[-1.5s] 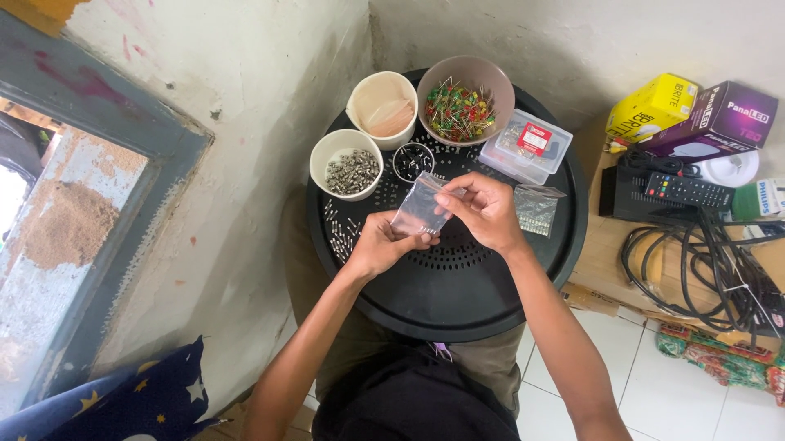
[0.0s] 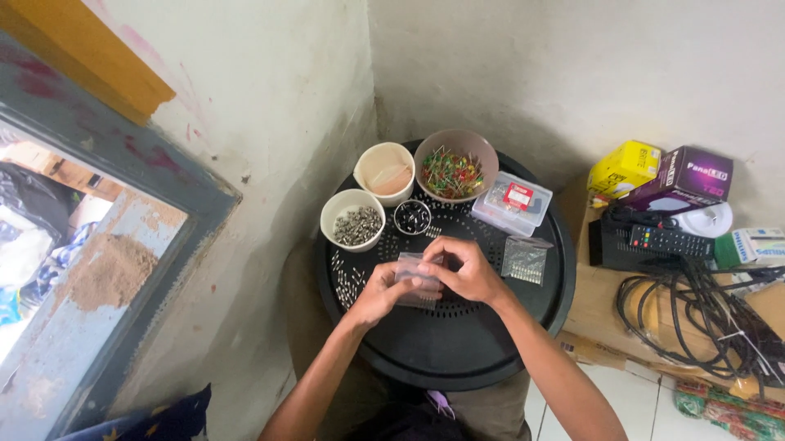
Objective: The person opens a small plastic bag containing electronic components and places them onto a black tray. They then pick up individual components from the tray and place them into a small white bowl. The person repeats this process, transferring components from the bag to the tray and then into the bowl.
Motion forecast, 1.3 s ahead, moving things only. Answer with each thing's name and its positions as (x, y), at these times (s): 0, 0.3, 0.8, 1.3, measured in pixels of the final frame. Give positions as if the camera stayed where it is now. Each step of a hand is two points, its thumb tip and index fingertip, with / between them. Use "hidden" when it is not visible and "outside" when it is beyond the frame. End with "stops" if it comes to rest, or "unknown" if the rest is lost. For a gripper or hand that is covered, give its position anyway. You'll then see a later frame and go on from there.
left hand: (438, 283)/(441, 279) (431, 269)/(442, 287) stops

